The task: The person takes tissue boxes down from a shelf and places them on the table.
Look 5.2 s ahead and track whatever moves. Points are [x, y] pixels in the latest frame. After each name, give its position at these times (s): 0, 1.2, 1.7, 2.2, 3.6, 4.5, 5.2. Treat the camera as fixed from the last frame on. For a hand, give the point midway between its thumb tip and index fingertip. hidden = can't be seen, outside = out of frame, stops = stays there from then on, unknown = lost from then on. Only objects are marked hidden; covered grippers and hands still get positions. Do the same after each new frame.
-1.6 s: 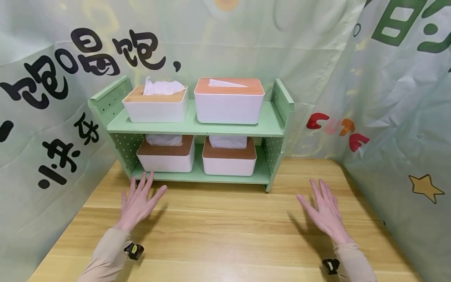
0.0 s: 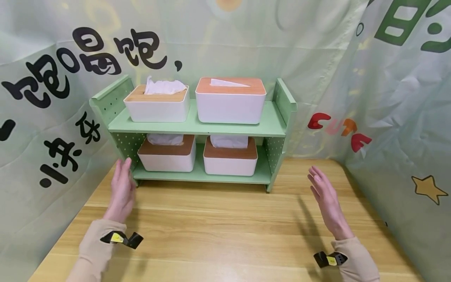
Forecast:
left hand: [123, 159] [106, 132] [106, 123] [107, 120] stops
right hand: [319, 172] [307, 148] [298, 134] [292, 120] [273, 103] [260, 93] [259, 88]

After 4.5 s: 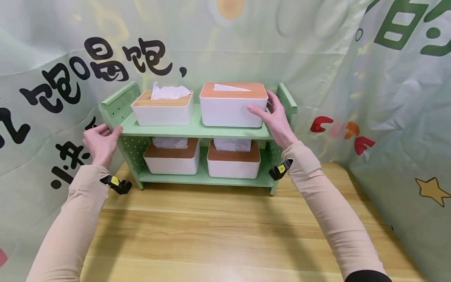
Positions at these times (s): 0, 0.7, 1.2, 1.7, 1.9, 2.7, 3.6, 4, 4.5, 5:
right hand: [262, 97] [260, 92] [256, 90] [259, 89] stops

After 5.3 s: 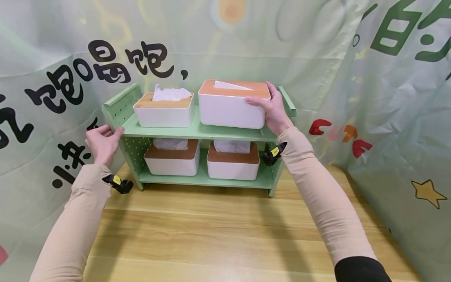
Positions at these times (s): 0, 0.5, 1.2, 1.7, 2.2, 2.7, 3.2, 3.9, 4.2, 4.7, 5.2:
large white tissue box with wooden lid: [234, 103] [239, 102] [241, 105] [246, 111] [254, 124] [262, 139] [269, 154] [277, 169] [281, 175] [291, 185] [301, 193]
right hand: [260, 88] [264, 86] [270, 87] [277, 92] [285, 104] [292, 122] [299, 139] [306, 159] [309, 167] [319, 179] [328, 188]

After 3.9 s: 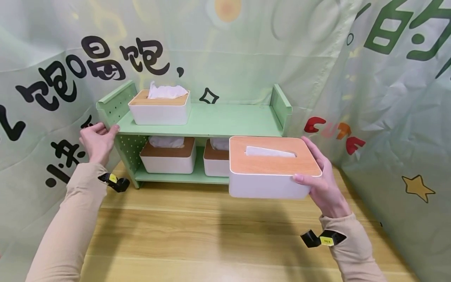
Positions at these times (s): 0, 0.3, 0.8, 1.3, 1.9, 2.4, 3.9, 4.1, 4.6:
large white tissue box with wooden lid: [273, 166] [277, 172] [287, 182] [296, 190] [310, 193] [318, 191] [306, 186] stops
right hand: [301, 156] [305, 164] [314, 176] [323, 184] [336, 189] [344, 188] [328, 180] [327, 181] [328, 185]

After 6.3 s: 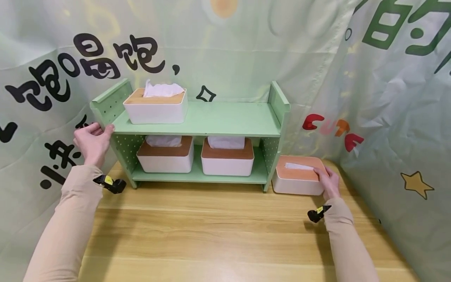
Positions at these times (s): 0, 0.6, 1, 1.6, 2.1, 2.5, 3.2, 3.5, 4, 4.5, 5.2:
right hand: [325, 166] [322, 163] [322, 163] [323, 163] [322, 162] [326, 163] [331, 162] [331, 161] [326, 157] [316, 153] [281, 150]

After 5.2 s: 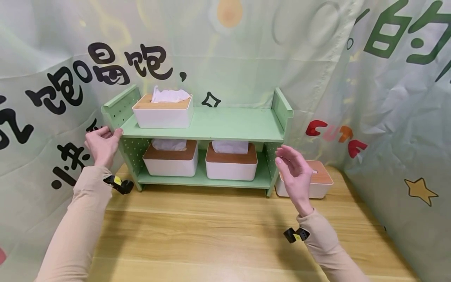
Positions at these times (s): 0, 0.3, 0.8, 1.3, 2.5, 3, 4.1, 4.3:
right hand: [284, 154] [270, 148] [240, 134] [217, 121] [195, 106] [190, 105] [187, 100] [187, 100]

